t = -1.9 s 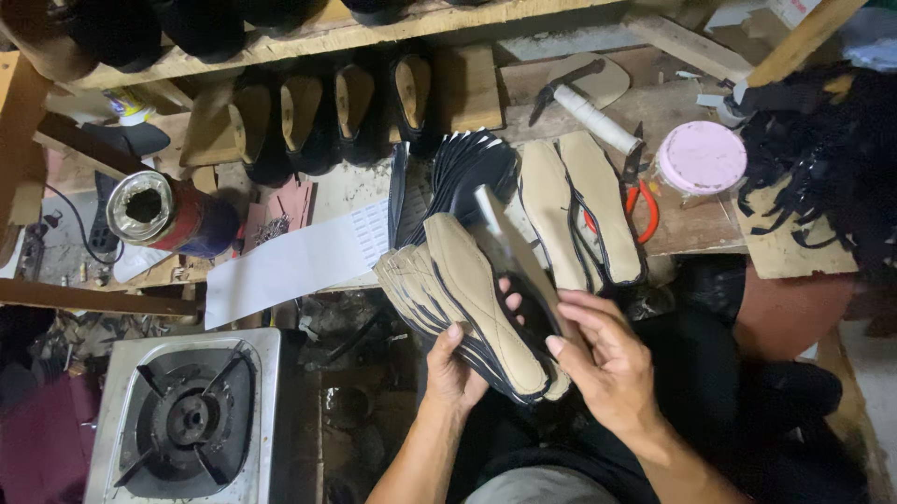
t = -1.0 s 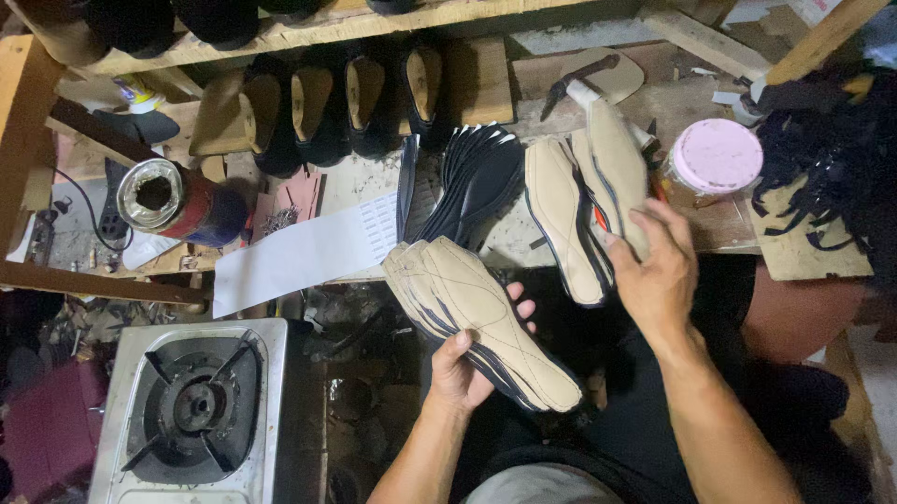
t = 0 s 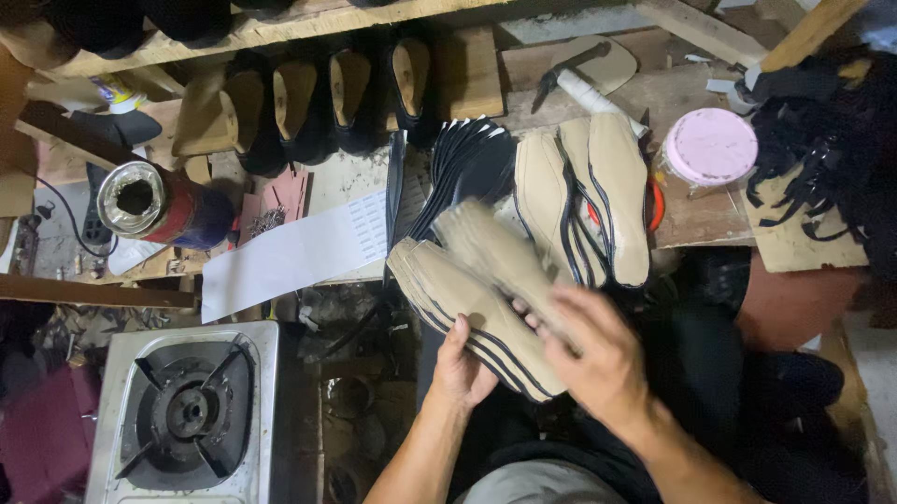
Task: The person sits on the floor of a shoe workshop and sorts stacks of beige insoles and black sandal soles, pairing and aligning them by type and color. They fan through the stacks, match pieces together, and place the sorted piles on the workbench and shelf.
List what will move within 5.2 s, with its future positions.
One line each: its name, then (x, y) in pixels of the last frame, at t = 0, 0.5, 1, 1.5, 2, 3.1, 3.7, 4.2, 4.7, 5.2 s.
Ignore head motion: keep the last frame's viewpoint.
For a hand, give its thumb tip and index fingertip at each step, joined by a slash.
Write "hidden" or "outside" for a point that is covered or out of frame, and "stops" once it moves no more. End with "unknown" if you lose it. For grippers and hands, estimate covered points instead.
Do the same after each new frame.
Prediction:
stack of black and beige insoles: (469, 316) (469, 316) (468, 314) (465, 325) (467, 323) (539, 211) (542, 202) (506, 327) (500, 343) (492, 330)
left hand: (459, 316)/(504, 275) (442, 308)/(501, 268) (433, 310)/(496, 275) (411, 321)/(485, 268) (419, 317)/(490, 270) (495, 315)/(502, 280) (493, 320)/(508, 290) (496, 322)/(524, 292) (472, 349)/(510, 290) (490, 317)/(490, 281)
right hand: (550, 333)/(554, 300) (549, 326)/(556, 295) (532, 348)/(545, 311) (578, 302)/(600, 265) (593, 271)/(611, 239) (530, 298)/(550, 229) (565, 288)/(555, 221) (549, 408)/(544, 336) (539, 396)/(530, 354) (524, 397)/(532, 350)

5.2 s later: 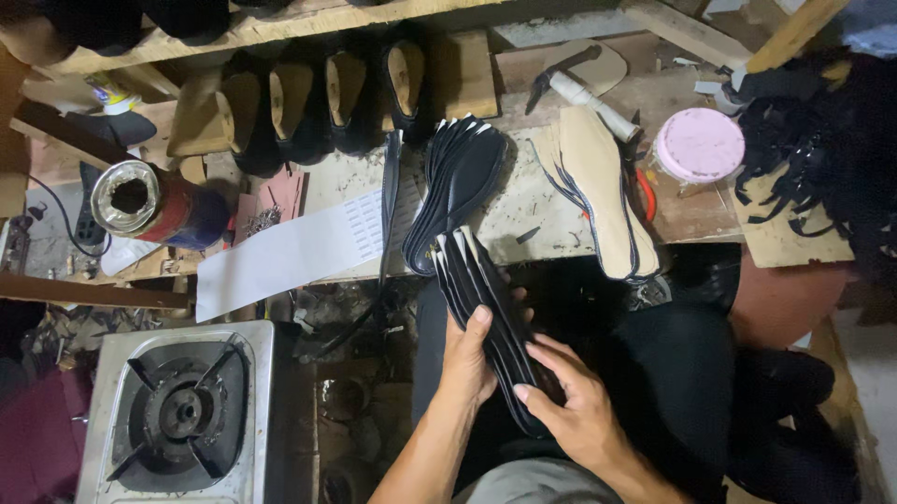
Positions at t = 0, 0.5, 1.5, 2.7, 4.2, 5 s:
stack of black and beige insoles: (488, 325) (488, 324) (472, 306) (480, 305) (487, 310) (488, 307)
pile of beige-backed insoles: (603, 193) (603, 193) (592, 170) (573, 183) (579, 188) (571, 286)
left hand: (486, 310)/(485, 276) (477, 302)/(472, 276) (487, 331)/(488, 307) (494, 331)/(491, 306) (502, 336)/(498, 308) (515, 340)/(501, 304)
right hand: (520, 390)/(528, 345) (509, 405)/(524, 340) (597, 233)/(628, 195) (587, 250)/(611, 205) (592, 252)/(609, 218) (559, 354)/(582, 320)

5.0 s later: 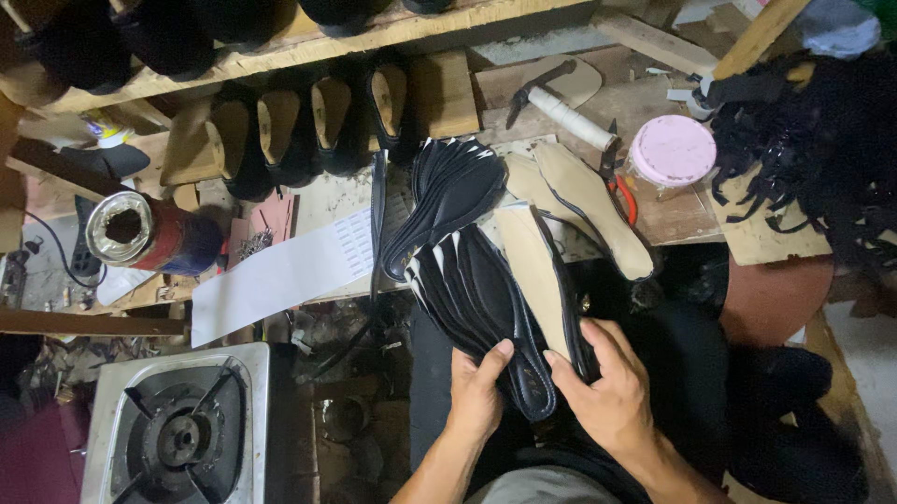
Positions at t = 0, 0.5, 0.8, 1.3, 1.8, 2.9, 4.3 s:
stack of black and beige insoles: (479, 315) (494, 328) (565, 354) (629, 410) (616, 396) (533, 354) (528, 356)
few beige-backed insoles: (589, 207) (589, 207) (589, 207) (589, 207) (589, 207) (631, 254) (581, 339)
left hand: (506, 347)/(492, 312) (526, 382)/(508, 326) (560, 408)/(543, 325) (589, 469)/(612, 368) (570, 439)/(582, 357) (547, 391)/(535, 356) (552, 393)/(531, 351)
right hand: (549, 357)/(570, 323) (543, 412)/(540, 360) (565, 424)/(567, 401) (563, 478)/(572, 446) (633, 398)/(644, 368) (669, 336)/(672, 304) (604, 425)/(603, 387)

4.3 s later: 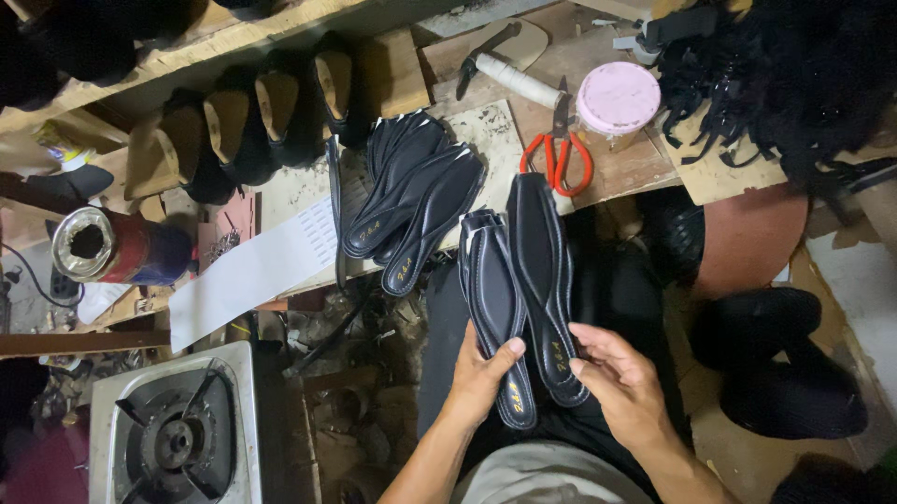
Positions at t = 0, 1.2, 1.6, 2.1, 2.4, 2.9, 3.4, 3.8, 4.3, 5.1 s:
stack of black and beige insoles: (495, 311) (515, 313) (525, 310) (534, 315) (523, 318) (518, 312) (416, 335) (364, 351) (365, 356) (398, 356)
small stack of beige-backed insoles: hidden hidden hidden hidden (570, 319) (554, 306) (555, 336) (499, 346) (515, 370) (502, 348)
left hand: (518, 342)/(499, 306) (479, 334)/(499, 303) (528, 353)/(500, 305) (548, 359)/(520, 305) (523, 353)/(510, 307) (539, 363)/(521, 323) (449, 382)/(461, 347) (399, 390)/(409, 358) (394, 396)/(398, 366) (444, 395)/(431, 357)
right hand: (574, 367)/(571, 331) (548, 378)/(549, 338) (570, 370)/(565, 333) (554, 376)/(573, 331) (567, 368)/(569, 334) (543, 380)/(561, 332) (589, 381)/(579, 320) (556, 387)/(542, 348) (566, 428)/(549, 396) (552, 393)/(548, 352)

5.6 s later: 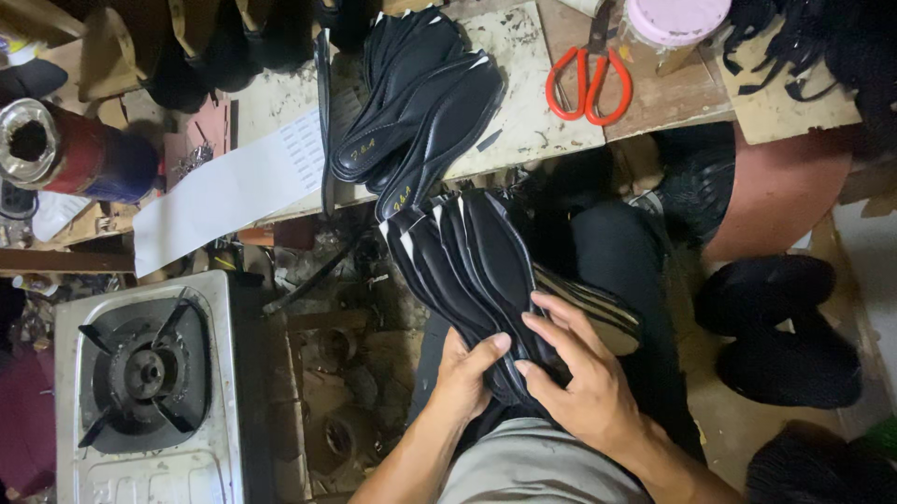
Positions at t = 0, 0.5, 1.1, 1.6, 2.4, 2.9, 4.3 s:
stack of black and beige insoles: (469, 287) (474, 285) (488, 281) (494, 282) (363, 306) (378, 311) (395, 327)
small stack of beige-backed insoles: (589, 311) (589, 311) (589, 311) (589, 311) (589, 311) (589, 311) (506, 291)
left hand: (499, 340)/(499, 302) (499, 332)/(498, 302) (473, 343)/(494, 300) (473, 321)/(481, 286) (409, 335)/(406, 310) (420, 343)/(418, 313) (430, 366)/(427, 329)
right hand: (527, 364)/(531, 314) (527, 360)/(536, 305) (536, 353)/(555, 299) (521, 362)/(541, 303) (643, 337)/(642, 281) (573, 361)/(565, 314) (582, 324)/(585, 296)

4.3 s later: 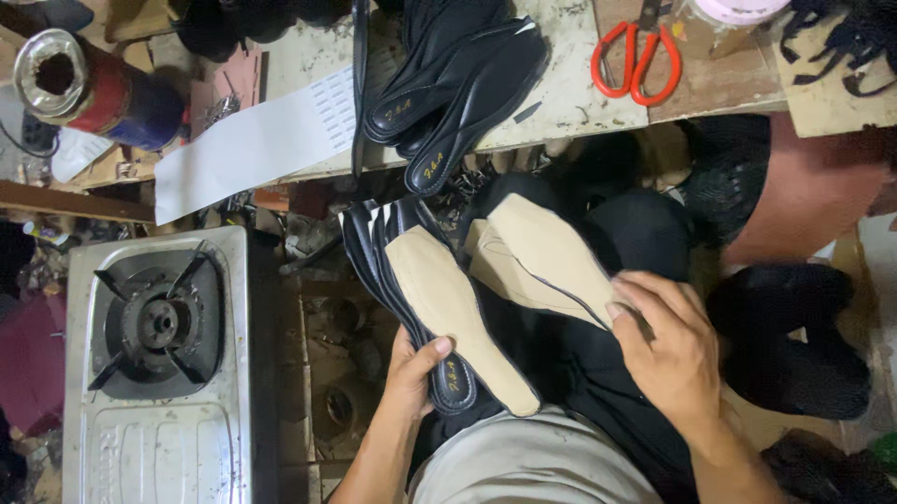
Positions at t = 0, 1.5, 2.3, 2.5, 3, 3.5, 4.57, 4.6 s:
stack of black and beige insoles: (413, 301) (532, 292) (591, 309) (595, 306) (646, 312) (604, 312) (559, 377) (556, 377)
left hand: (447, 343)/(444, 306) (515, 329)/(500, 285) (547, 332)/(552, 288) (573, 379)/(568, 291) (553, 349)/(614, 250) (533, 362)/(567, 257) (528, 404)/(554, 318) (521, 399)/(544, 313)
right hand: (609, 312)/(615, 284) (594, 357)/(592, 295) (560, 375)/(607, 313) (568, 381)/(620, 314) (646, 445)/(674, 382) (626, 363)/(652, 275) (574, 427)/(609, 351) (570, 428)/(607, 351)

